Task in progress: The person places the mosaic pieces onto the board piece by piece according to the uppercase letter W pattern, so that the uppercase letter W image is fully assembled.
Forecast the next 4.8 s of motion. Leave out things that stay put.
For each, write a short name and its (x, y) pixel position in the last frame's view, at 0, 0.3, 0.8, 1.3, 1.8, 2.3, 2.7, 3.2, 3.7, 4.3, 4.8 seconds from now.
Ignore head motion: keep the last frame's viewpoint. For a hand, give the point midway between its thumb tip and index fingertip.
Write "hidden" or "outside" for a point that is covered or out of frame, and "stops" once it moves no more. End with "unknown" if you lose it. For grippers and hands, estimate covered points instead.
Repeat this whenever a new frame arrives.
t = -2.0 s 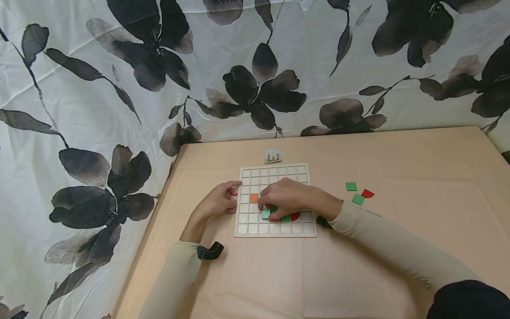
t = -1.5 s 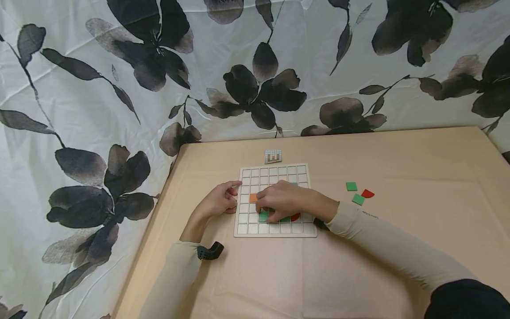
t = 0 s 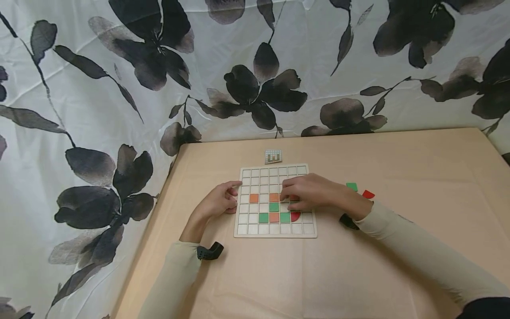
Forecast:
right hand: (285, 206) (293, 202) (309, 197) (329, 195) (346, 198) (362, 203) stops

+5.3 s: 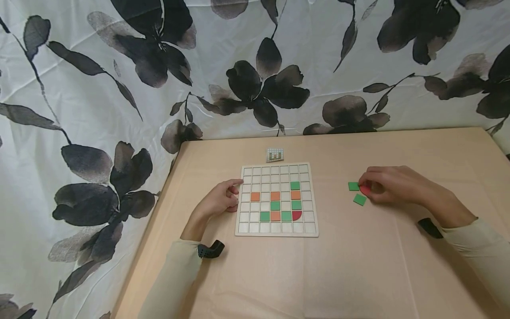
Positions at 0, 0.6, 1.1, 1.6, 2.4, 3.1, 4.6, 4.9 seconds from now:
red quarter-circle tile: (365, 191) (367, 185) (359, 185) (347, 188) (325, 190) (301, 194) (270, 209) (266, 211)
right hand: (367, 192) (368, 187) (360, 188) (347, 191) (325, 192) (299, 197) (268, 210) (264, 213)

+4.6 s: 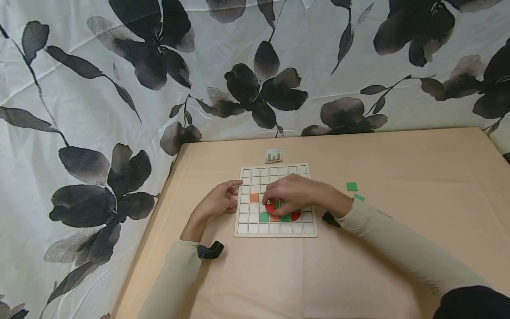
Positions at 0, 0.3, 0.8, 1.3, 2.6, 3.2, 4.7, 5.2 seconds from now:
red quarter-circle tile: (270, 208) (266, 210) (260, 213) (255, 216) stops
right hand: (268, 210) (264, 213) (257, 215) (254, 218) (257, 217) (271, 213) (324, 200) (341, 196)

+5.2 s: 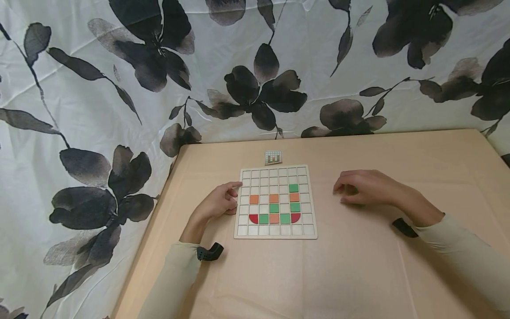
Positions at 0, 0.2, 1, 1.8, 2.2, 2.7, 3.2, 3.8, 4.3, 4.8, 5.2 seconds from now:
green square tile: (358, 202) (358, 202) (358, 202) (358, 201) (357, 202) (355, 202) (355, 201) (355, 197) (353, 197) (349, 195) (342, 193)
right hand: (340, 198) (346, 198) (358, 204) (358, 206) (358, 205) (356, 205) (356, 205) (356, 200) (354, 199) (349, 199) (342, 195)

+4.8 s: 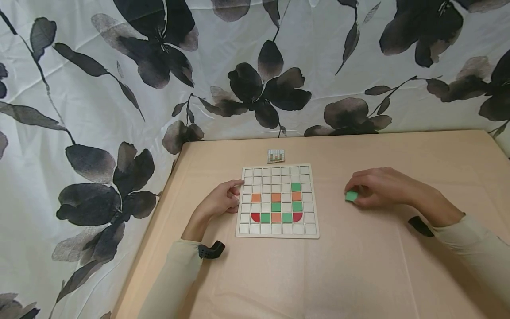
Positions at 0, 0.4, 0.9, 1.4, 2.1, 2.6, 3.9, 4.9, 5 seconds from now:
green square tile: (351, 196) (344, 193) (337, 192) (327, 191) (308, 190) (295, 193) (274, 199) (261, 204) (260, 205)
right hand: (352, 199) (345, 196) (337, 196) (327, 194) (307, 193) (293, 196) (272, 201) (260, 206) (259, 206)

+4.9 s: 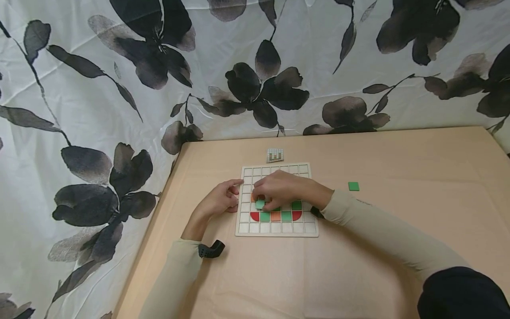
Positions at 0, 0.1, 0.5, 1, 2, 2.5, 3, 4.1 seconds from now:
right hand: (258, 206) (258, 206) (255, 208) (254, 208) (262, 205) (284, 197) (309, 192) (349, 188)

